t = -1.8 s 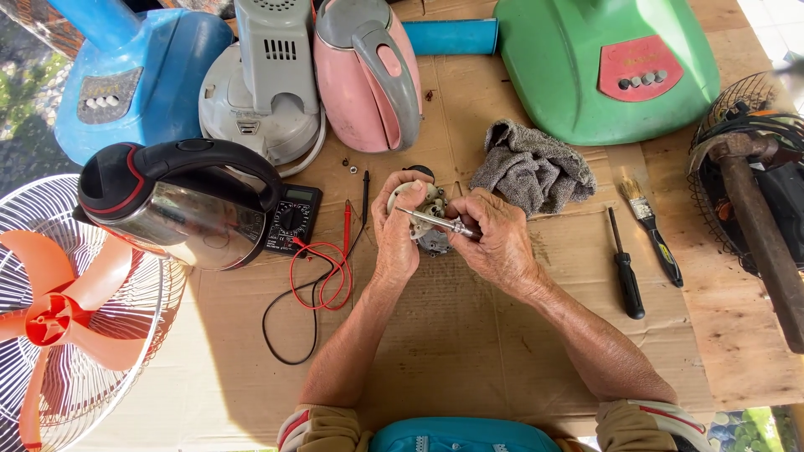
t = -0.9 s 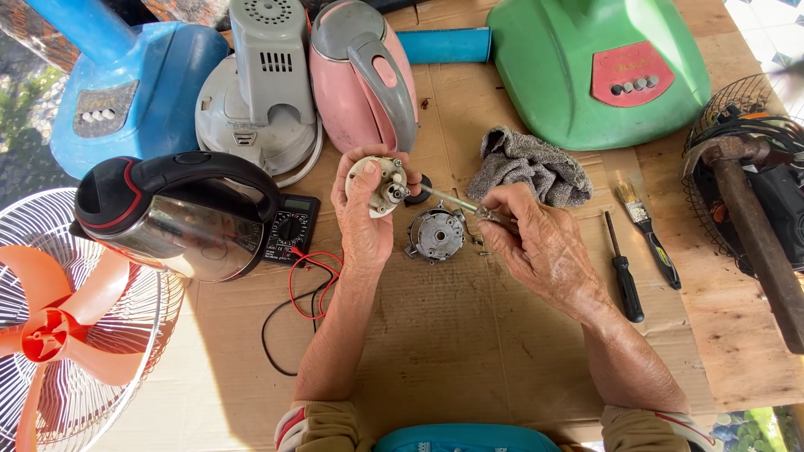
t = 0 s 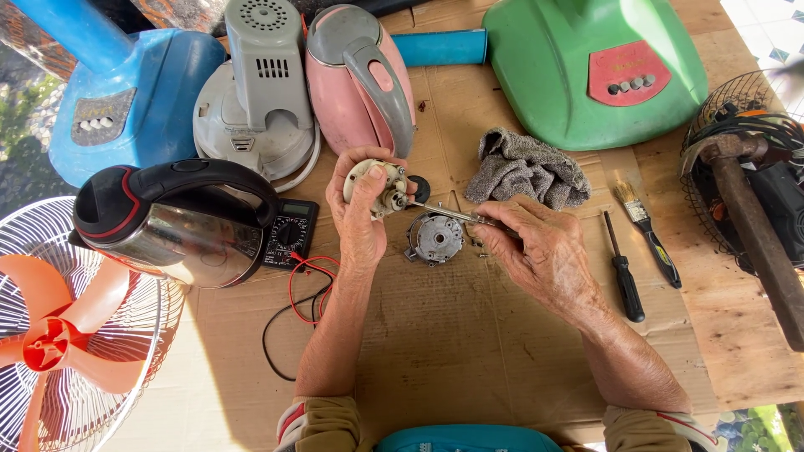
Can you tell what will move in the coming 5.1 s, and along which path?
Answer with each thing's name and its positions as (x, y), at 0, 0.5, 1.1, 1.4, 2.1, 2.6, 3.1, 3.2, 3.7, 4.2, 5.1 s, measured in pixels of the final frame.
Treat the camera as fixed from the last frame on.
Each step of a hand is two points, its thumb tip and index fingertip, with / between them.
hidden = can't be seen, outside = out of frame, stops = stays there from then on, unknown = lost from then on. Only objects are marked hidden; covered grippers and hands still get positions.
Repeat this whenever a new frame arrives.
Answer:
cream plastic fan gearbox housing: (376, 188) (386, 189) (392, 186) (395, 186) (397, 188) (396, 189) (400, 192) (398, 191) (415, 199) (421, 199) (424, 201)
clear-handled tester screwdriver: (472, 218) (476, 223) (460, 230) (467, 221) (461, 218) (480, 210) (468, 204) (477, 203) (458, 205) (452, 220) (456, 224)
left hand: (375, 168)/(383, 154) (404, 172)/(404, 165) (402, 166)/(404, 169) (406, 168)/(406, 167) (406, 171)/(407, 169) (410, 173)/(407, 165) (408, 171)/(411, 169) (404, 169)/(408, 167) (413, 176)/(417, 172) (420, 173)/(426, 173) (428, 177)/(431, 177)
right hand: (477, 232)/(477, 211) (475, 234)/(474, 209) (470, 232)/(464, 226) (479, 225)/(482, 216) (477, 223)/(460, 211) (490, 206)/(490, 216) (495, 201)/(475, 184) (505, 192)/(488, 183) (442, 216)/(458, 200) (450, 218)/(453, 205) (449, 225)/(458, 205)

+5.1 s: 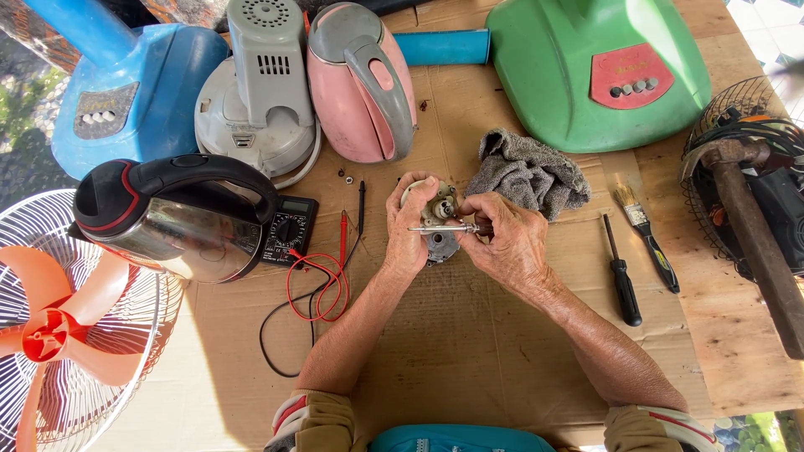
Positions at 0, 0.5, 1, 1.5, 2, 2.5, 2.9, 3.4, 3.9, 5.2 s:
cream plastic fan gearbox housing: (428, 203) (432, 206) (430, 205) (428, 203) (410, 193) (408, 189) (403, 197) (393, 195) (398, 200) (390, 203)
clear-handled tester screwdriver: (460, 227) (461, 228) (460, 228) (460, 223) (498, 194) (485, 236) (498, 207) (529, 159) (507, 187) (486, 211)
left hand: (432, 179)/(436, 180) (436, 181)/(438, 181) (433, 181)/(436, 182) (431, 181)/(434, 182) (405, 166)/(414, 168) (396, 162)/(406, 162) (393, 172)/(399, 163) (384, 177)/(398, 162) (396, 181)/(405, 166) (409, 191)/(401, 174)
right hand: (452, 228)/(463, 208) (452, 225)/(460, 212) (458, 228)/(460, 207) (455, 221)/(459, 208) (496, 201)/(499, 192) (488, 244)/(485, 235) (508, 229)/(508, 204) (528, 175)/(542, 152) (509, 183)/(513, 177) (494, 216)/(493, 206)

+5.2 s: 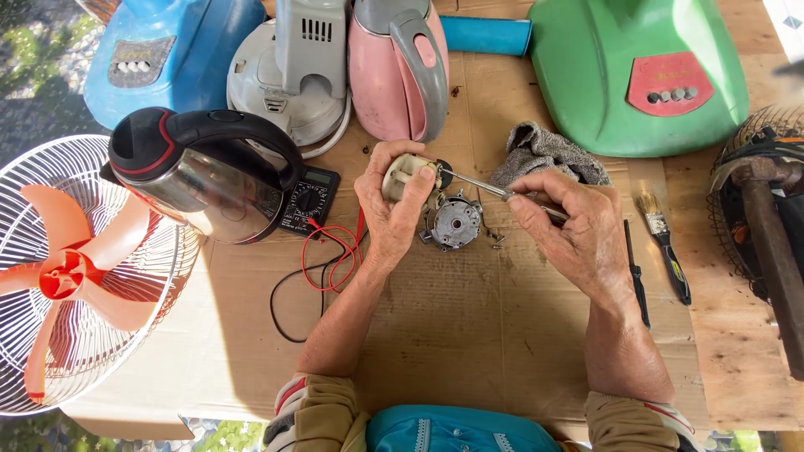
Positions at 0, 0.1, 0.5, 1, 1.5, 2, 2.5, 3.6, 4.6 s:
cream plastic fan gearbox housing: (410, 180) (407, 185) (396, 190) (387, 188) (396, 193) (403, 191) (401, 190) (412, 198) (411, 194)
clear-handled tester screwdriver: (505, 195) (501, 196) (489, 207) (473, 211) (467, 218) (491, 210) (489, 208) (502, 211) (486, 208)
left hand: (429, 169)/(423, 152) (430, 173)/(419, 154) (419, 181)/(412, 169) (405, 179)/(405, 169) (414, 182)/(415, 179) (427, 189)/(420, 168) (423, 187)/(421, 173) (435, 199)/(429, 170) (428, 188)/(430, 178)
right hand: (513, 201)/(512, 190) (508, 207)/(509, 192) (495, 217)/(499, 203) (480, 214)/(483, 205) (479, 228)/(488, 226) (502, 215)/(493, 222) (496, 220)/(487, 197) (519, 205)/(502, 212) (513, 213)/(498, 202)

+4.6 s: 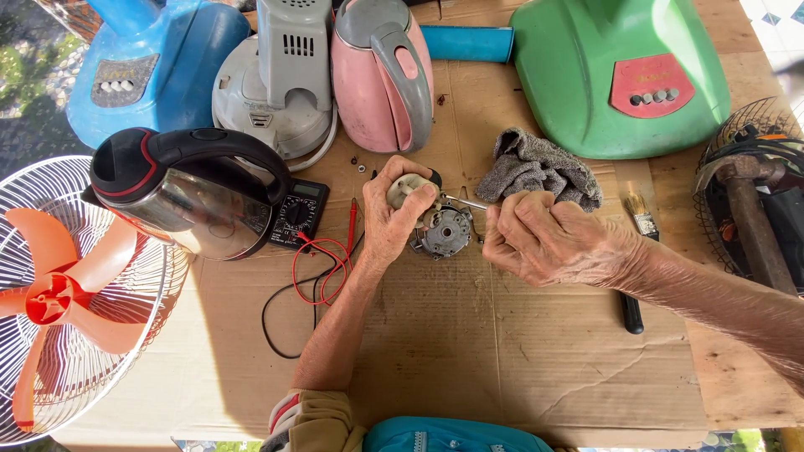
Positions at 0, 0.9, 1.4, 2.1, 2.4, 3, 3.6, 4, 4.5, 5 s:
cream plastic fan gearbox housing: (412, 196) (408, 206) (407, 207) (410, 200) (409, 205) (418, 213) (424, 214) (396, 235) (373, 250) (379, 251)
clear-handled tester screwdriver: (486, 208) (495, 229) (497, 223) (508, 209) (498, 229) (506, 235) (504, 226) (474, 240) (427, 246) (457, 251)
left hand: (429, 190)/(430, 180) (425, 208)/(427, 176) (427, 207)/(423, 176) (425, 193)/(429, 173) (427, 205)/(429, 177) (439, 217)/(440, 183) (445, 210)/(437, 185) (412, 227)/(411, 212) (380, 238)/(383, 225) (391, 243)/(390, 221)
right hand: (514, 214)/(499, 203) (517, 228)/(501, 239) (505, 231)/(502, 215) (514, 222)/(512, 202) (516, 228)/(500, 234) (527, 233)/(511, 244) (522, 223)/(507, 237) (494, 240)/(476, 222) (448, 249)/(445, 248) (468, 253)/(461, 261)

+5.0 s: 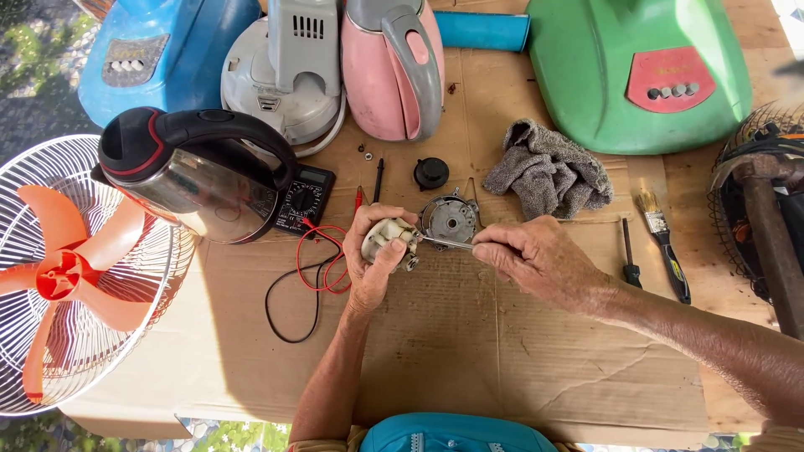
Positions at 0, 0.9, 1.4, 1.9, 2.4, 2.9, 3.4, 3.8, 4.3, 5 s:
cream plastic fan gearbox housing: (391, 242) (401, 216) (417, 213) (417, 216) (416, 214) (417, 214) (435, 231) (441, 232) (445, 223) (448, 224)
clear-handled tester screwdriver: (470, 246) (478, 218) (495, 208) (500, 234) (497, 219) (498, 208) (471, 200) (484, 199) (499, 195) (484, 200)
left hand: (404, 234)/(403, 212) (415, 207)/(414, 192) (432, 203)/(436, 191) (439, 215)/(431, 186) (432, 209)/(428, 188) (429, 204)/(435, 189) (462, 235)/(443, 196) (465, 237)/(449, 199) (463, 217)/(453, 193) (464, 216)/(454, 196)
right hand: (481, 249)/(473, 256) (504, 208)/(490, 201) (507, 205)/(502, 203) (513, 238)/(500, 253) (511, 223)/(498, 206) (514, 196)/(517, 201) (463, 223)/(462, 230) (465, 216)/(468, 222) (482, 206)/(478, 216) (467, 217)/(475, 224)

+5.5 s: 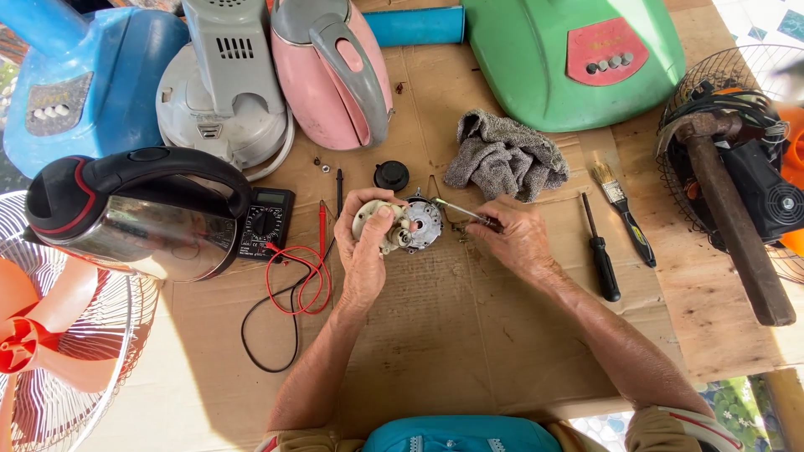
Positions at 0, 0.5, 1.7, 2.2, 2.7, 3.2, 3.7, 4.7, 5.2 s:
cream plastic fan gearbox housing: (381, 226) (377, 224) (395, 227) (396, 229) (386, 228) (370, 229) (372, 220) (375, 206) (385, 207)
clear-handled tester screwdriver: (475, 216) (482, 215) (494, 223) (496, 234) (480, 235) (454, 248) (447, 243) (440, 228) (455, 226)
left hand: (384, 207)/(390, 195) (374, 201)/(388, 191) (375, 211)/(413, 184) (382, 218)/(418, 185) (390, 232)/(404, 187) (369, 227)/(388, 184) (382, 211)/(393, 191) (360, 191)/(393, 193) (381, 199)/(402, 168)
right hand: (470, 224)/(474, 217) (473, 226)/(474, 217) (503, 237)/(502, 212) (500, 258)/(498, 226) (496, 250)/(497, 227) (467, 266)/(454, 247) (466, 254)/(447, 226) (461, 243)/(439, 213) (460, 235)/(449, 230)

